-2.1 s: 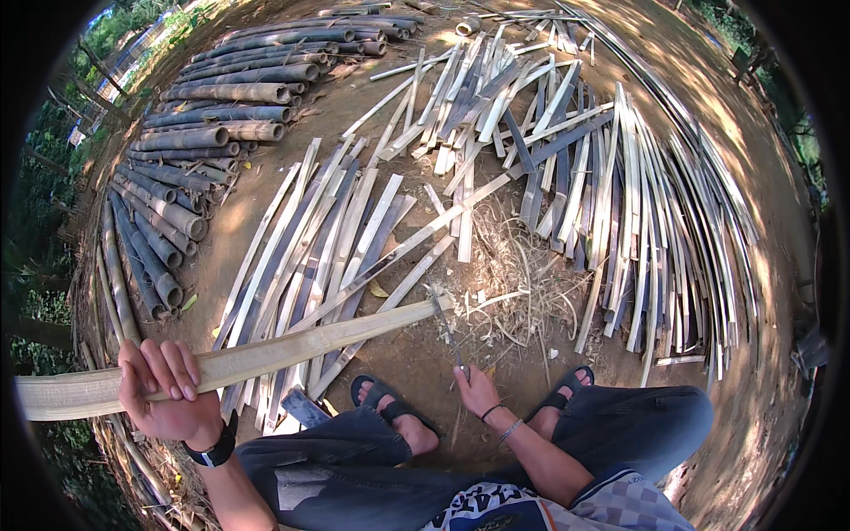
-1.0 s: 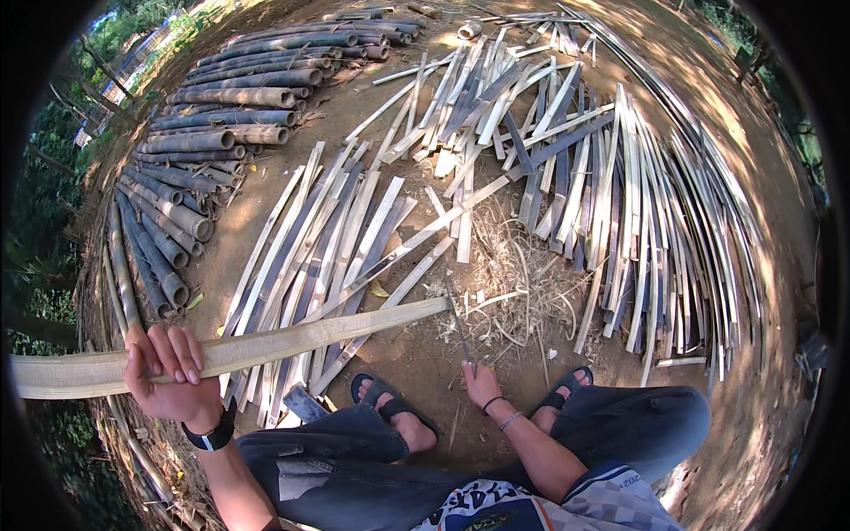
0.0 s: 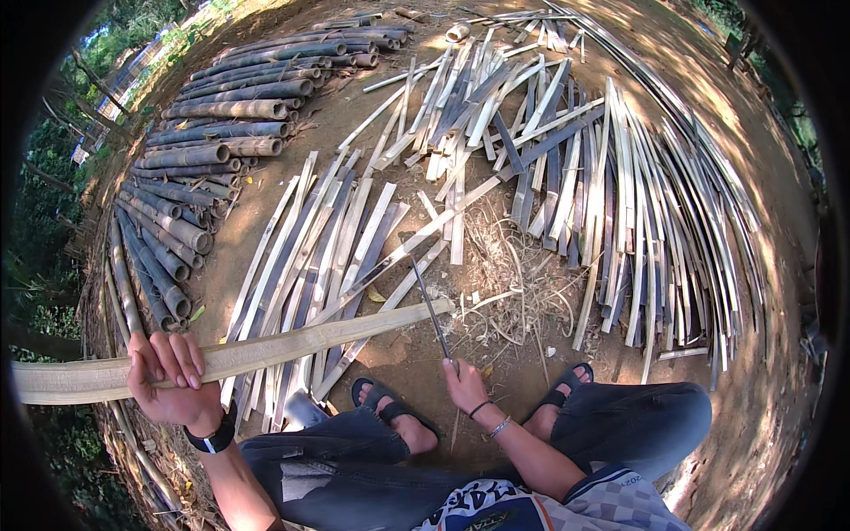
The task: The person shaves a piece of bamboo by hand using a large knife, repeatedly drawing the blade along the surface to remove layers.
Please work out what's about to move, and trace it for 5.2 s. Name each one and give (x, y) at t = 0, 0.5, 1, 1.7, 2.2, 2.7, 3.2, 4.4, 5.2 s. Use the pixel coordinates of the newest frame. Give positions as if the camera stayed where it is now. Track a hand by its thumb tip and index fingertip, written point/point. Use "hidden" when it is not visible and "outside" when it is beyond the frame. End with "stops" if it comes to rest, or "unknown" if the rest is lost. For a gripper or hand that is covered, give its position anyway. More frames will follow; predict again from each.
long pale bamboo slat: (252, 354) (258, 356) (268, 355) (268, 355) (258, 369) (260, 367) (260, 367) (275, 392) (276, 391)
large dark-bladed knife: (432, 312) (430, 313) (423, 319) (452, 332) (431, 329) (407, 333) (419, 330) (434, 324) (443, 333)
left hand: (133, 350)/(157, 375) (135, 348)/(156, 372) (137, 351)/(158, 373) (137, 353)/(159, 374) (129, 377)/(150, 396) (128, 375)/(148, 393) (128, 375)/(148, 392) (147, 446)/(159, 443) (149, 442)/(161, 437)
right hand: (447, 366)/(453, 374) (446, 363)/(452, 373) (441, 369)/(448, 373) (456, 369)/(463, 380) (442, 373)/(450, 382) (433, 378)/(443, 383) (443, 376)/(449, 382) (447, 364)/(451, 379) (452, 371)/(458, 386)

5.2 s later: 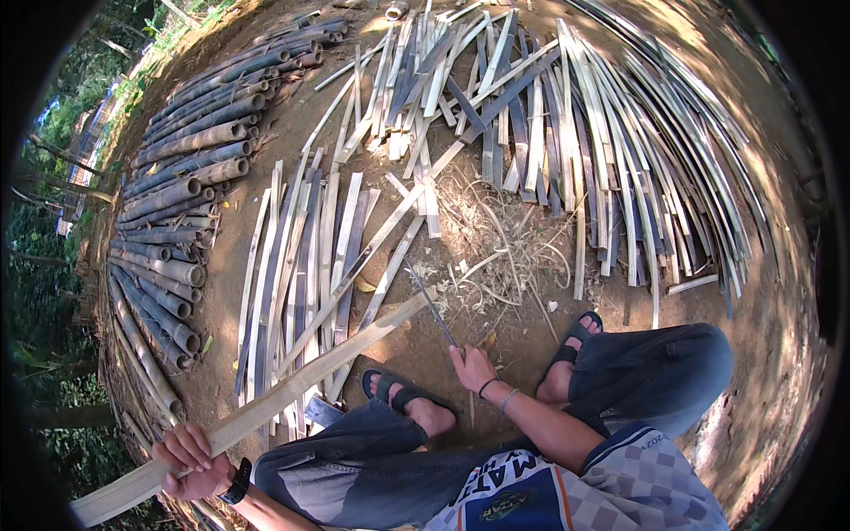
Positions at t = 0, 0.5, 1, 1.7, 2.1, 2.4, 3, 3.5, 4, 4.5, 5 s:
long pale bamboo slat: (270, 405) (265, 406) (265, 404) (263, 392) (267, 387) (264, 389) stops
large dark-bladed knife: (434, 311) (438, 312) (451, 319) (438, 307) (429, 309) (429, 307) (426, 315) (445, 319) (446, 316) (440, 317) (448, 316)
left hand: (166, 476)/(179, 470) (163, 470)/(178, 468) (162, 468)/(177, 465) (149, 430)/(167, 441) (142, 428)/(163, 440) stops

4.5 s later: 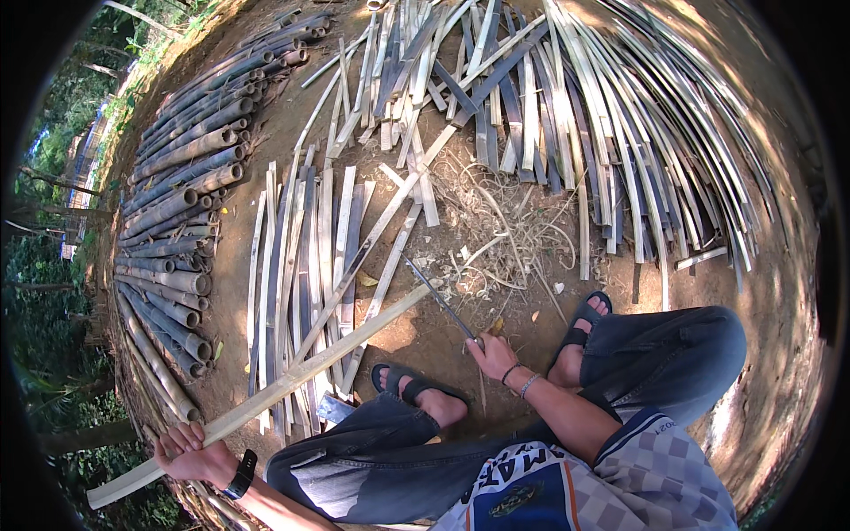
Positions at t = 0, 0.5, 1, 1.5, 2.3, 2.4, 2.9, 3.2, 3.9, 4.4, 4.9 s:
long pale bamboo slat: (270, 392) (268, 393) (269, 394) (268, 393) (269, 394) (269, 392) (267, 393) (281, 406) (278, 409) (283, 408) (256, 407)
large dark-bladed knife: (446, 305) (454, 303) (458, 309) (439, 307) (446, 312) (437, 311) (467, 309) (434, 315) (428, 304) (463, 305) (431, 290)
right hand: (468, 339)/(482, 345) (473, 341)/(487, 348) (477, 341)/(492, 350) (465, 344)/(481, 351) (470, 345)/(485, 349) (471, 344)/(487, 351) (483, 341)/(498, 345) (462, 350)/(479, 355) (454, 342)/(466, 352) (474, 334)/(483, 348) (452, 330)/(459, 342)

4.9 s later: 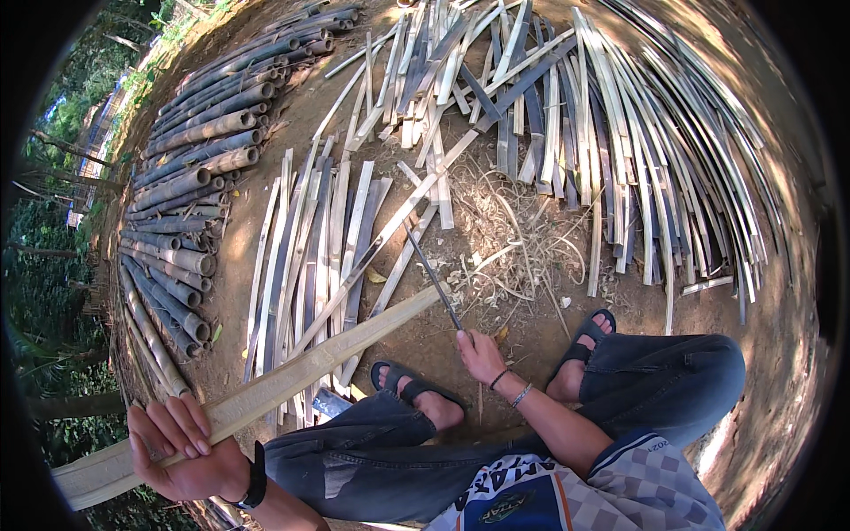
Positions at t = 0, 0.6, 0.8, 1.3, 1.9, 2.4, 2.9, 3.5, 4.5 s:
large dark-bladed knife: (441, 292) (458, 291) (460, 307) (458, 304) (459, 290) (468, 314) (462, 307) (465, 297) (479, 300)
right hand: (459, 334)/(463, 347) (471, 336)/(473, 351) (475, 344)/(482, 361) (470, 344)/(477, 360) (474, 337)/(479, 354) (481, 344)/(490, 359) (478, 340)/(487, 357) (477, 340)/(486, 353) (485, 329)/(495, 342)

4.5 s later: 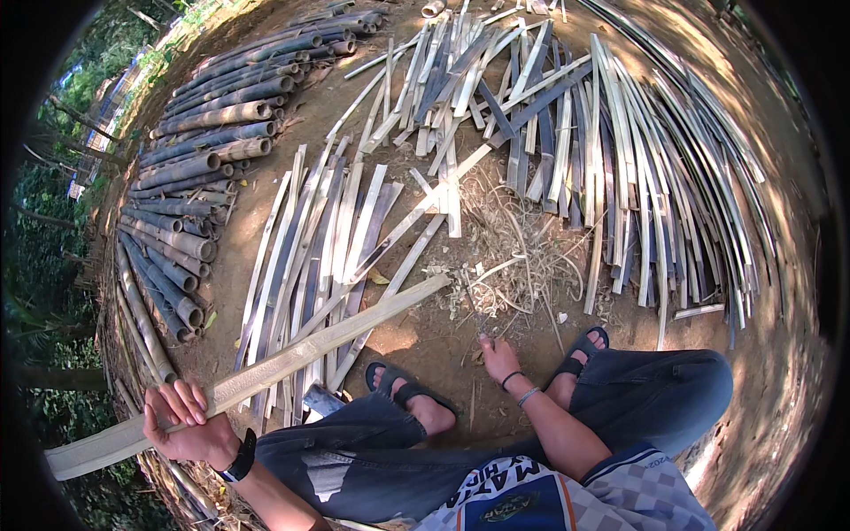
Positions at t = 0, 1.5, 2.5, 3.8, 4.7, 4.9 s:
long pale bamboo slat: (259, 376) (279, 382) stops
large dark-bladed knife: (475, 311) (458, 313) (439, 316) (449, 316) (438, 306) (451, 314)
left hand: (142, 402)/(170, 421) (163, 419)/(181, 434) (156, 430)/(177, 443) stops
right hand: (480, 338)/(488, 353) (467, 344)/(477, 359) (451, 347)/(461, 362) stops

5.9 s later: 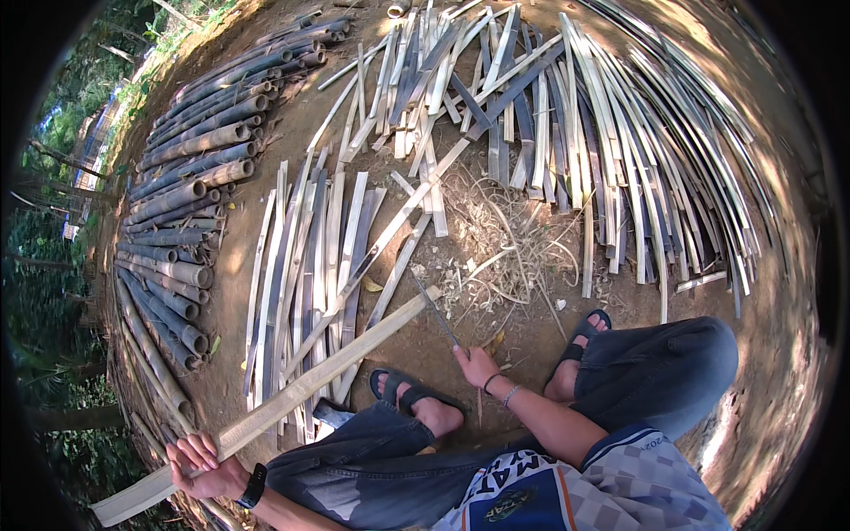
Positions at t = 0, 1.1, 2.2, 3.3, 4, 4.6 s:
long pale bamboo slat: (275, 406) (278, 403) (272, 407) (163, 476) (369, 303) (297, 394)
large dark-bladed knife: (437, 312) (442, 313) (449, 306) (444, 236) (562, 105) (475, 200)
left hand: (170, 460)/(188, 468) (166, 459)/(184, 464) (166, 447)/(187, 459) (130, 518)/(157, 512) (295, 310)/(341, 316) (235, 406)/(263, 416)
right hand: (454, 347)/(466, 358) (453, 345)/(468, 358) (466, 336)/(479, 350) (489, 322)/(517, 322) (582, 167)/(587, 198) (515, 300)/(529, 305)

